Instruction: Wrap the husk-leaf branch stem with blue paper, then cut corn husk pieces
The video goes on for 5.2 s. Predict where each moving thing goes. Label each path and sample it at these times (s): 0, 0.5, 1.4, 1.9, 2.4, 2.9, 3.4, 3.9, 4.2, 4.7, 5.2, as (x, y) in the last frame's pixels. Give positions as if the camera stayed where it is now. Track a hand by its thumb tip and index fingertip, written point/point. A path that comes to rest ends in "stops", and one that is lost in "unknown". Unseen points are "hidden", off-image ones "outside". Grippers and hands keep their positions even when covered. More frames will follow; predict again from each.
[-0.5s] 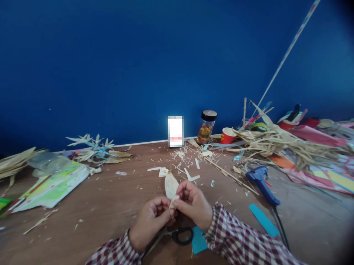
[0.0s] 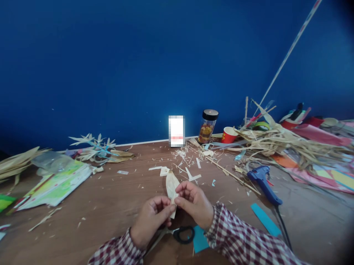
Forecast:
small folded corn husk strip: (174, 206) (174, 205) (174, 207) (174, 207) (174, 198) (173, 199) (173, 200) (174, 201) (175, 204) (174, 203) (176, 199)
left hand: (177, 205)/(171, 210) (177, 207)/(173, 211) (174, 205)/(173, 210) (176, 206)/(171, 210) (175, 204)/(178, 210) (175, 205)/(177, 211) (177, 207)/(176, 213) (176, 205)/(175, 211) (175, 206)/(174, 214) (173, 204)/(172, 213) (174, 204)/(175, 201)
right hand: (174, 200)/(177, 193) (174, 202)/(176, 193) (175, 201)/(178, 192) (173, 202)/(177, 197) (178, 193)/(180, 194) (178, 193)/(178, 198) (178, 192)/(177, 196) (176, 195)/(176, 200) (179, 191)/(178, 201) (173, 206)/(178, 205) (174, 205)/(178, 206)

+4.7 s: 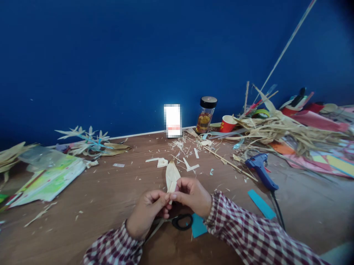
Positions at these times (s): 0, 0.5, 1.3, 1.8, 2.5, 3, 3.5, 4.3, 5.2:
black-handled scissors: (173, 220) (173, 220) (173, 220) (173, 220) (173, 220) (173, 220) (173, 220) (169, 219) (173, 195)
small folded corn husk strip: (171, 193) (174, 189) (169, 194) (169, 194) (170, 192) (169, 189) (166, 193) (149, 178) (139, 173)
left hand: (171, 195)/(170, 203) (172, 194)/(173, 191) (167, 191)/(167, 188) (168, 191)/(169, 190) (165, 189)/(165, 189) (164, 187)/(167, 184) (164, 188)/(163, 193) (151, 178)/(149, 182) (140, 174)/(139, 178)
right hand: (170, 197)/(176, 195) (171, 195)/(175, 196) (169, 200)/(173, 198) (172, 194)/(173, 194) (173, 192)/(176, 196) (174, 190)/(179, 194) (170, 198)/(175, 199) (182, 229)/(174, 206) (172, 225)/(163, 198)

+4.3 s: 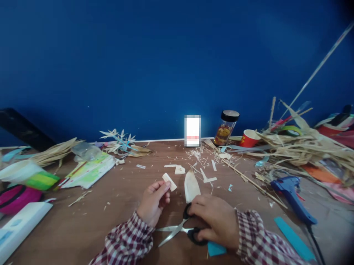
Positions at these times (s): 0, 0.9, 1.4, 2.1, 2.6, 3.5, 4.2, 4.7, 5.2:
black-handled scissors: (185, 228) (192, 204) (190, 210) (191, 209) (191, 206) (198, 197) (203, 192) (217, 166) (184, 223)
small folded corn husk strip: (169, 182) (161, 176) (162, 177) (164, 179) (166, 180) (163, 177) (184, 199) (178, 192) (160, 173)
cut corn husk strip: hidden hidden hidden hidden hidden hidden (191, 193) (209, 175) (209, 175)
left hand: (171, 182)/(169, 186) (162, 177)/(160, 180) (163, 178)/(161, 181) (164, 180)/(162, 184) (168, 182)/(165, 185) (165, 179)/(162, 182) (186, 197)/(182, 203) (181, 192)/(178, 195) (159, 176)/(158, 172)
right hand: (198, 242)/(190, 216) (191, 233)/(181, 204) (202, 219)/(181, 218) (204, 214)/(182, 216) (199, 209)/(184, 216) (193, 213)/(188, 197) (192, 200)/(194, 188) (220, 174)/(219, 161) (195, 234)/(184, 219)

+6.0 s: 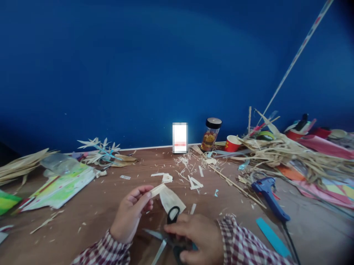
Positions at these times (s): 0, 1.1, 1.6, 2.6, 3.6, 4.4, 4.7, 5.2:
black-handled scissors: (169, 239) (167, 242) (167, 242) (167, 242) (167, 242) (173, 219) (171, 214) (169, 222)
small folded corn husk strip: (157, 191) (172, 202) (174, 208) (175, 212) (172, 214) (140, 184) (145, 186) (145, 185)
left hand: (153, 193)/(152, 189) (172, 217)/(169, 194) (170, 210)/(170, 210) (172, 210)/(169, 214) (172, 214)/(171, 218) (143, 189)/(142, 185) (147, 192)/(147, 187) (146, 191)/(146, 188)
right hand: outside/(163, 233) (183, 205)/(178, 203) (178, 206)/(177, 207) (178, 203)/(179, 206) (185, 201)/(187, 189) (181, 230)/(175, 215) (172, 236)/(163, 215) (173, 234)/(163, 228)

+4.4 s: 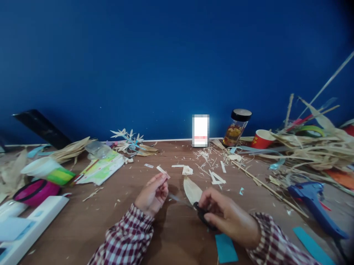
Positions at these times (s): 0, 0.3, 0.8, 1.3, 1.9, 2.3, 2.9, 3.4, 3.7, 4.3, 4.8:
black-handled scissors: (196, 209) (195, 205) (193, 211) (193, 211) (193, 211) (194, 209) (195, 210) (195, 210) (188, 227) (191, 235) (193, 238)
small folded corn husk strip: (163, 172) (168, 175) (167, 174) (168, 175) (171, 177) (171, 178) (171, 178) (170, 177) (154, 168) (167, 173) (195, 195)
left hand: (165, 177)/(165, 173) (170, 181)/(170, 176) (169, 179)/(169, 177) (169, 180)/(169, 178) (174, 183)/(172, 180) (175, 183)/(173, 182) (174, 184)/(173, 182) (172, 182)/(170, 181) (156, 172)/(157, 171) (170, 179)/(168, 177) (197, 205)/(194, 199)
right hand: (205, 221)/(199, 206) (197, 225)/(186, 204) (199, 224)/(186, 216) (199, 224)/(186, 215) (200, 222)/(187, 215) (198, 218)/(188, 215) (198, 215)/(189, 215) (198, 220)/(189, 214) (198, 242)/(188, 225) outside/(186, 225) (196, 208)/(194, 201)

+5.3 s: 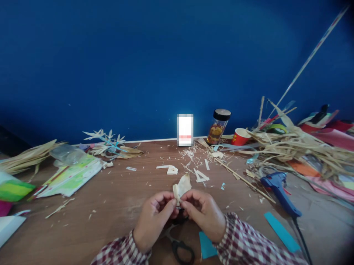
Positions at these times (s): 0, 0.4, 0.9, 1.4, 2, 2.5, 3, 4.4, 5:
large tapered corn husk piece: (185, 185) (185, 185) (185, 185) (185, 185) (185, 185) (185, 185) (185, 185) (189, 179) (228, 146)
small folded corn husk strip: (176, 194) (172, 194) (160, 187) (163, 189) stops
narrow cut corn husk strip: hidden (181, 191) (197, 174) (199, 175) stops
left hand: (178, 200)/(178, 199) (174, 197)/(172, 191) (160, 185)/(158, 180) (191, 206)/(186, 187) (173, 162)/(175, 170) (195, 190)/(203, 168) (154, 151)/(186, 151) (156, 186)/(162, 185) (153, 188)/(157, 185)
right hand: (181, 203)/(180, 205) (187, 194)/(189, 199) (202, 179)/(198, 173) (224, 165)/(199, 165) (178, 225)/(177, 189) (175, 152)/(168, 154) (177, 156)/(174, 140) (199, 159)/(197, 160) (237, 134)/(240, 126)

